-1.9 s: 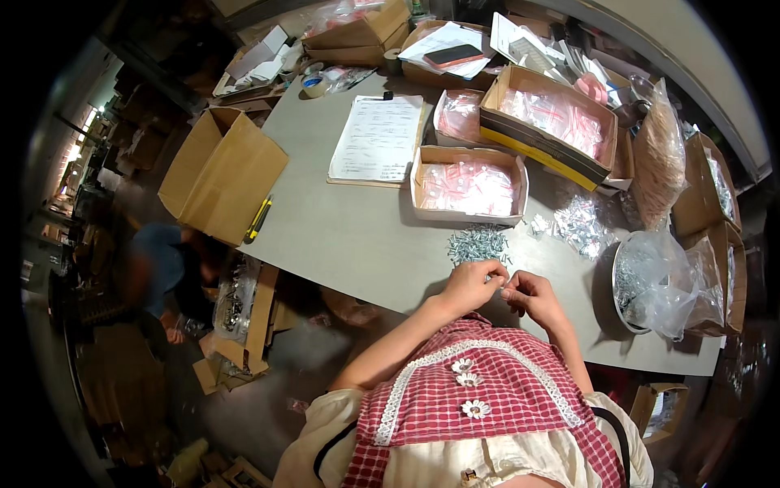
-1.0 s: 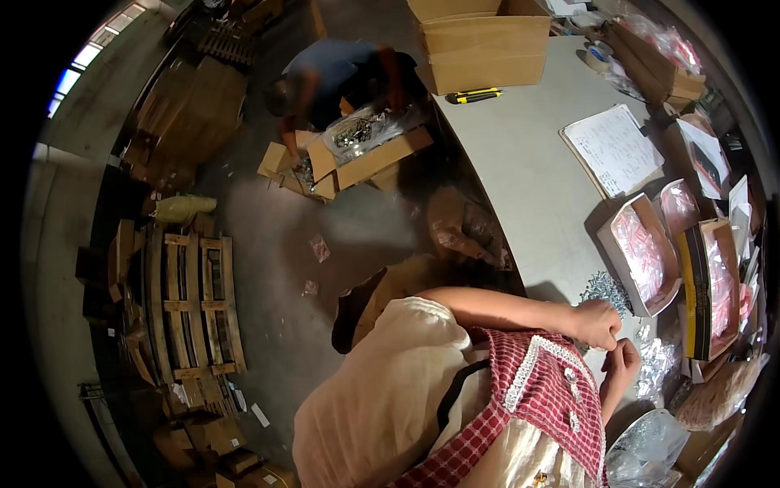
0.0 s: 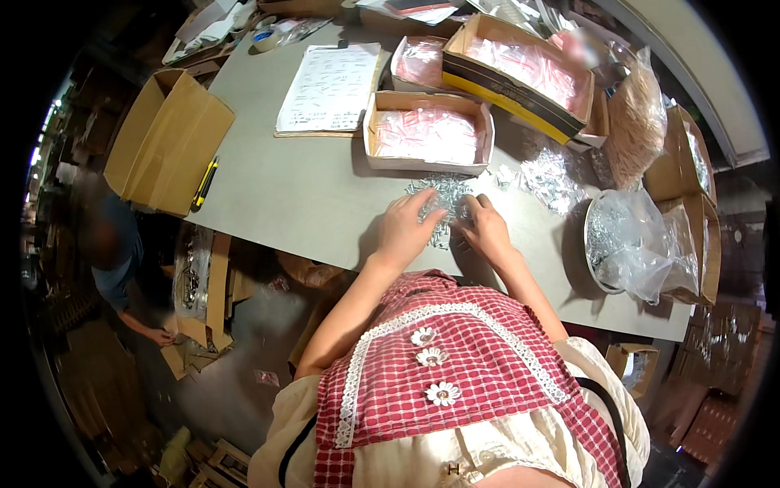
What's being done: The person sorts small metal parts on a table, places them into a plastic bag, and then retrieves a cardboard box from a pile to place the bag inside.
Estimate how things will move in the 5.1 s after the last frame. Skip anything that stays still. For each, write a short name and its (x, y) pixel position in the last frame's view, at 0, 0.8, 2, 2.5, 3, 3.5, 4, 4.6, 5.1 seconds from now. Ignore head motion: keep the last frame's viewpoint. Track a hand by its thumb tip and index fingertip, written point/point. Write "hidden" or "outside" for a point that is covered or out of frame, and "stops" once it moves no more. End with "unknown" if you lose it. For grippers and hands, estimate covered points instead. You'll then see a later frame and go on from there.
small clear zip bag: (433, 209) (444, 219) (449, 221) (446, 217) (451, 225) (446, 231) hidden hidden hidden
left hand: (443, 212)/(433, 192) (450, 226)/(443, 204) (460, 232)/(455, 204) (453, 230)/(453, 203) (446, 209)/(447, 210) (446, 210)/(448, 215) (424, 152)/(409, 129) (419, 141)/(411, 144) (421, 139)/(415, 142)
right hand: (454, 224)/(463, 198) (482, 208)/(473, 209) (471, 208)/(466, 204) (467, 216)/(465, 209) (459, 211)/(462, 207) (460, 217)/(460, 223) (504, 206)/(503, 196) (486, 225)/(489, 206) (484, 195)/(490, 166)

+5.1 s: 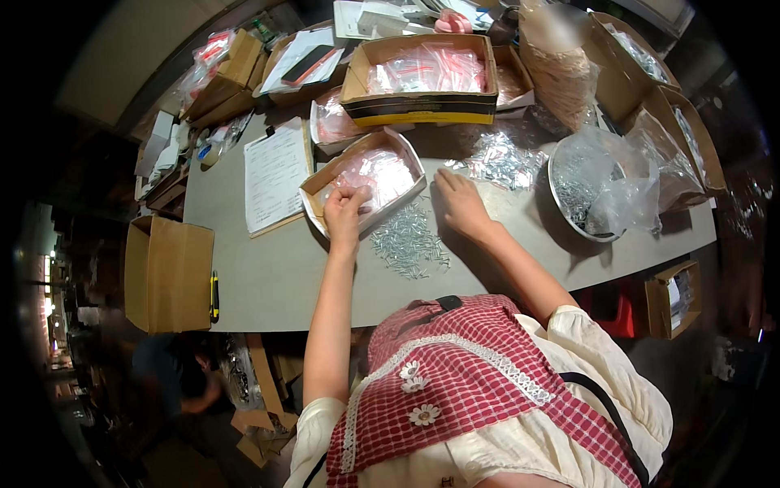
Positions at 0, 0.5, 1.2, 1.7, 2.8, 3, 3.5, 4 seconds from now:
small clear zip bag: (351, 185) (390, 218) (399, 223) (395, 228) (415, 248) (423, 251) (421, 249) hidden
left hand: (363, 189)/(360, 193) (375, 210)/(374, 210) (402, 236)/(398, 232) (406, 240)/(400, 247) (401, 250)/(401, 247) (409, 250)/(408, 253) (411, 252)/(408, 254) (422, 258)/(424, 267)
right hand: (447, 207)/(440, 178) (400, 218)/(401, 217) (406, 233)/(419, 231) (400, 239)/(412, 237) (427, 247)/(423, 245) (430, 252)/(429, 252) (423, 256)/(437, 251) (432, 267)/(444, 259)

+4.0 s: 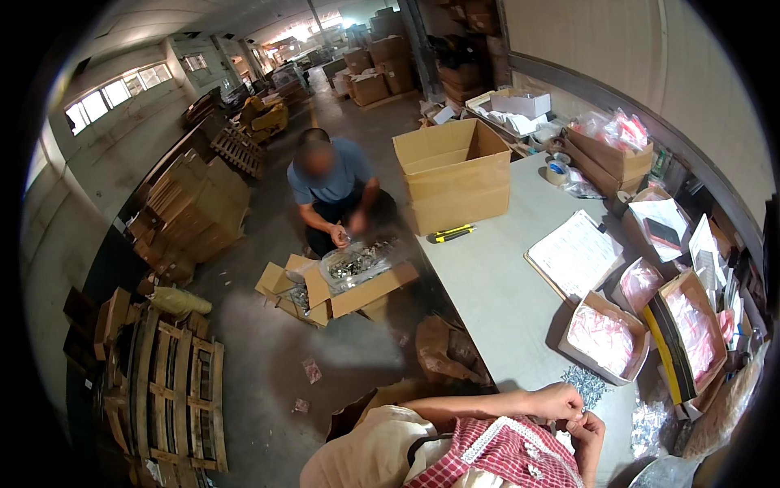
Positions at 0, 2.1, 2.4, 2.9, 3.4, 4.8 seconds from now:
left hand: (579, 416)/(570, 419) (571, 410)/(570, 408) (575, 408)/(574, 406) (576, 412)/(573, 410) (572, 416)/(584, 401) (567, 416)/(574, 401)
right hand: (570, 425)/(578, 430) (569, 418)/(577, 411) (579, 418)/(583, 410) (578, 419)/(578, 423) (584, 417)/(586, 420) (590, 418)/(590, 411)

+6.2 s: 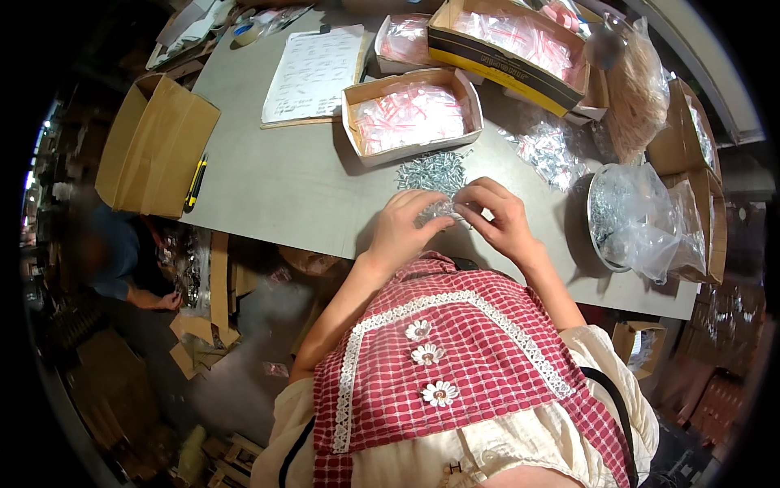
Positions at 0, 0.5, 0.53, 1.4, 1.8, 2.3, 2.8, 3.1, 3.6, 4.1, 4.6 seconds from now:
small clear zip bag: (439, 212) (437, 203) (435, 201) (448, 212) (464, 224) (455, 216) hidden hidden hidden hidden hidden
small clear zip bag: hidden hidden hidden hidden hidden hidden hidden hidden hidden (460, 203) (486, 215)
left hand: (448, 222)/(440, 198) (446, 213)/(437, 188) (442, 211)/(435, 188) (442, 208)/(436, 207) (452, 203)/(450, 208) (449, 202)/(449, 205) (427, 121)/(403, 107) (428, 123)/(414, 123) (438, 120)/(425, 121) (475, 179)/(462, 183) (485, 203)/(480, 205)
right hand: (463, 212)/(460, 199) (483, 188)/(482, 179) (482, 188)/(480, 182) (453, 209)/(460, 208) (470, 208)/(479, 221) (466, 238)/(462, 234) (507, 204)/(493, 201) (493, 220)/(484, 213) (478, 217)/(473, 208) (497, 183)/(505, 156) (500, 217)/(495, 214)

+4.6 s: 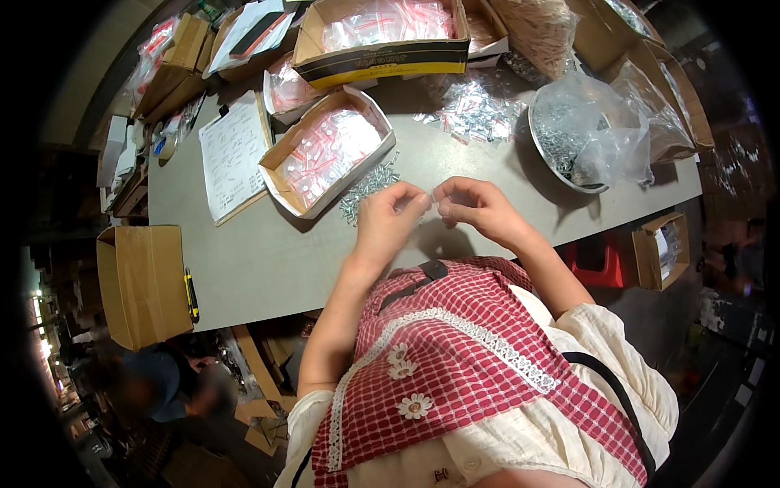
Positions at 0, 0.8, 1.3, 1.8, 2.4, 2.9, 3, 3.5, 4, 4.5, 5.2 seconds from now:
small clear zip bag: (430, 210) (430, 232) (418, 216) (396, 212) (380, 219) (400, 221) (402, 220) (405, 227) (396, 218) (410, 230) hidden
left hand: (424, 199)/(422, 201) (430, 222)/(431, 233) (422, 219)/(415, 203) (404, 212)/(395, 194) (389, 219)/(379, 202) (407, 226)/(396, 206) (408, 227)/(400, 206) (407, 230)/(404, 207) (404, 220)/(397, 203) (406, 218)/(405, 219) (336, 162)/(319, 164)
right hand: (443, 206)/(438, 204) (435, 231)/(447, 237) (436, 210)/(444, 210) (430, 209)/(432, 208) (429, 225)/(425, 215) (440, 230)/(443, 219) (433, 225)/(435, 214) (417, 229)/(413, 216) (430, 217)/(421, 201) (415, 220)/(418, 221) (434, 192)/(428, 187)

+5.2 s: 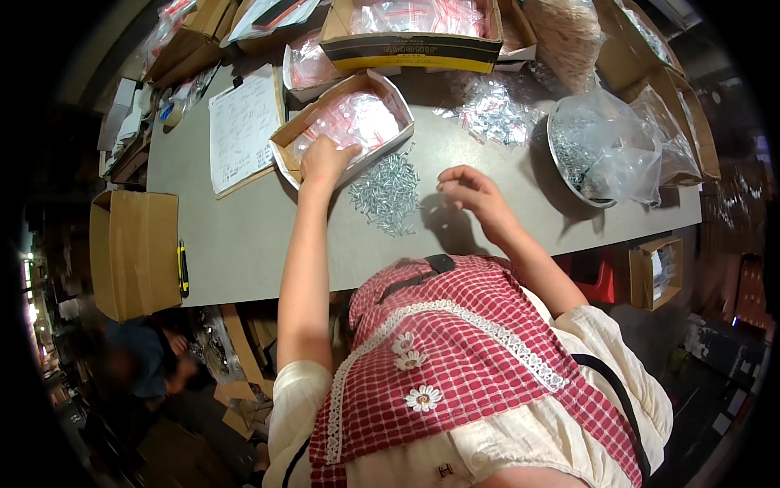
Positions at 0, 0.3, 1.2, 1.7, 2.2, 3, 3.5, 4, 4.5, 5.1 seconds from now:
small clear zip bag: hidden (328, 137) (434, 216) (435, 216) (440, 217) (370, 205) (380, 206) (392, 207) (404, 201) (403, 201)
left hand: (350, 145)/(332, 145) (330, 135)/(330, 129) (429, 210)/(426, 205) (427, 202)/(420, 196) (434, 221)/(430, 218) (384, 200)/(372, 187) (389, 203)/(379, 190) (402, 210)/(391, 194) (409, 211)/(402, 192) (410, 206)/(399, 191)
right hand: (450, 187)/(444, 182) (442, 187)/(437, 177) (442, 209)/(441, 206) (443, 223)/(455, 225) (446, 215)/(452, 212) (405, 207)/(413, 182) (434, 182)/(418, 181) (434, 187)/(422, 175) (424, 200)/(410, 182) (434, 190)/(431, 183)

